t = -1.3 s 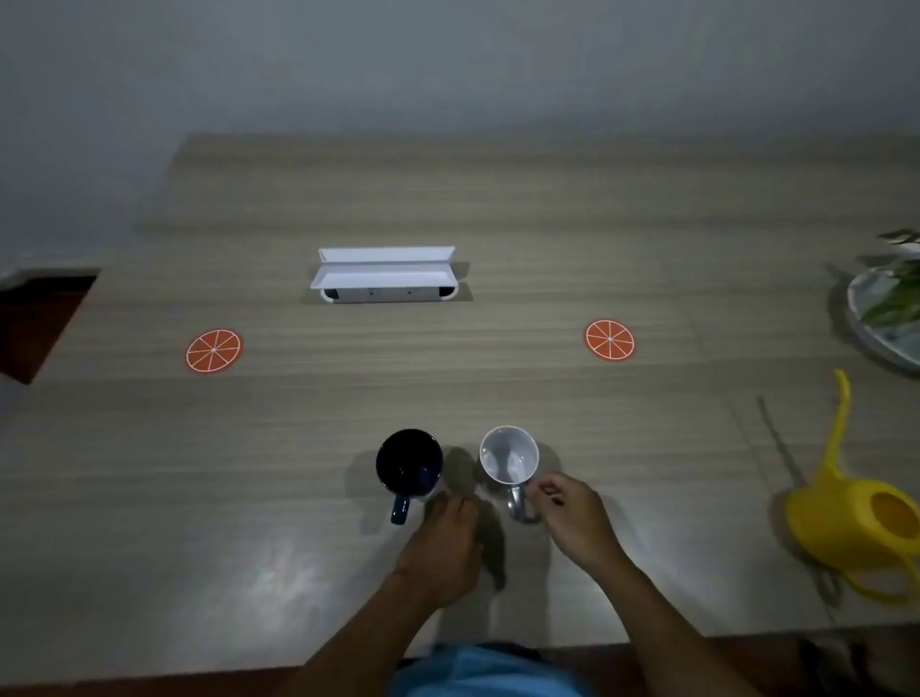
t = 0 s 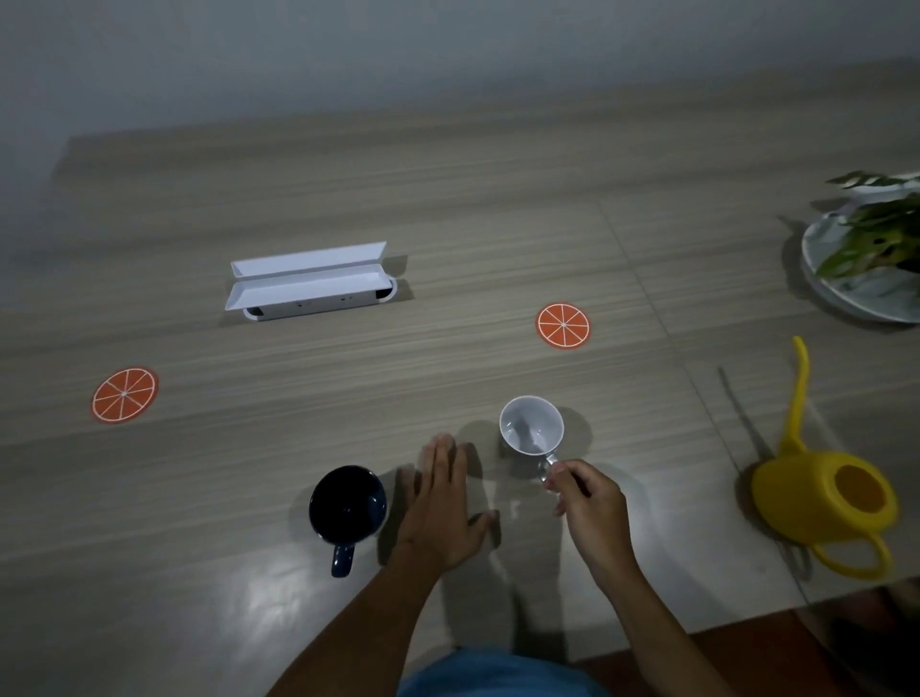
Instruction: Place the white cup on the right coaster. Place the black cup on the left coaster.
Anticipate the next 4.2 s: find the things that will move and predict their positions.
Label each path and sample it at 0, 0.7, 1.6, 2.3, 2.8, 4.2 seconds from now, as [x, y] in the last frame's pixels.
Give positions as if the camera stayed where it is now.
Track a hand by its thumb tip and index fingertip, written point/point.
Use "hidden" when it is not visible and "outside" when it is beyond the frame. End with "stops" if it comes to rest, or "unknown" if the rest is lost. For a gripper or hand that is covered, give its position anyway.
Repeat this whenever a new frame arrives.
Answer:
white cup: [530, 431] [563, 364] [582, 303] stops
left hand: [496, 507]/[458, 439] [501, 431]/[456, 396] [498, 432]/[455, 396] [497, 431]/[455, 397] [497, 432]/[455, 397] [458, 531]/[443, 483]
right hand: [557, 467]/[545, 484] [581, 401]/[565, 403] [592, 330]/[578, 334] [590, 331]/[577, 333] [590, 334]/[578, 334] [515, 506]/[519, 486]

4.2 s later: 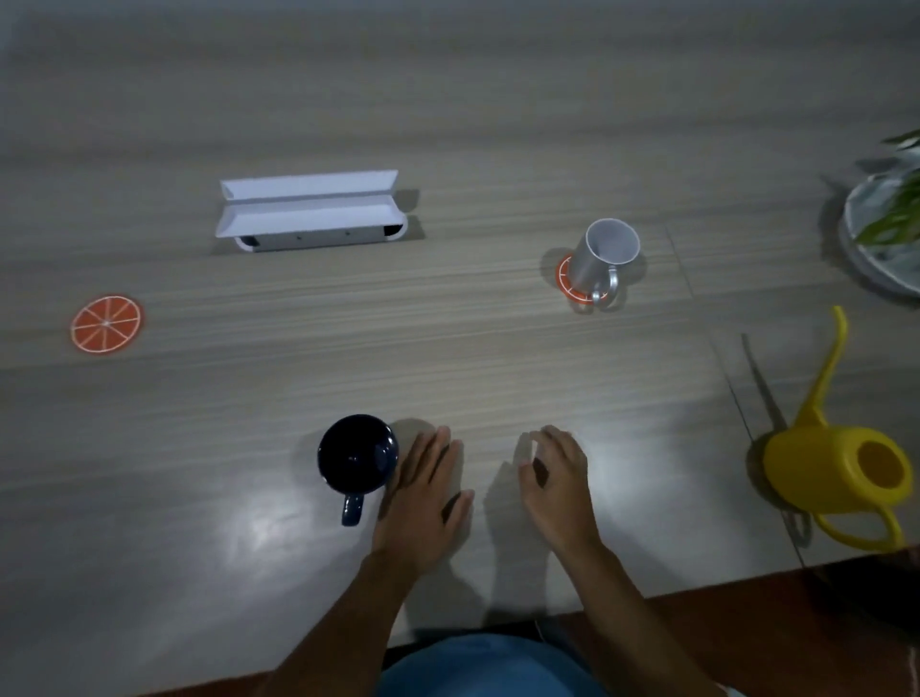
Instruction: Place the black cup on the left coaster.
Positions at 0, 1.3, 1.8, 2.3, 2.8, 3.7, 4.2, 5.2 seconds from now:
black cup: [358, 456] [332, 452] [131, 426] [54, 341] [17, 296] [39, 296] [31, 296] [24, 304]
left hand: [467, 487]/[452, 437] [298, 489]/[311, 489] [109, 471]/[130, 469] [46, 381]/[66, 381] [25, 331]/[43, 331] [43, 332]/[68, 332] [41, 328]/[59, 324] [265, 471]/[249, 449]
right hand: [525, 464]/[530, 444] [383, 506]/[407, 445] [237, 508]/[261, 432] [208, 501]/[248, 421] [211, 501]/[250, 421] [212, 500]/[250, 420] [213, 501]/[251, 421] [330, 482]/[351, 425]

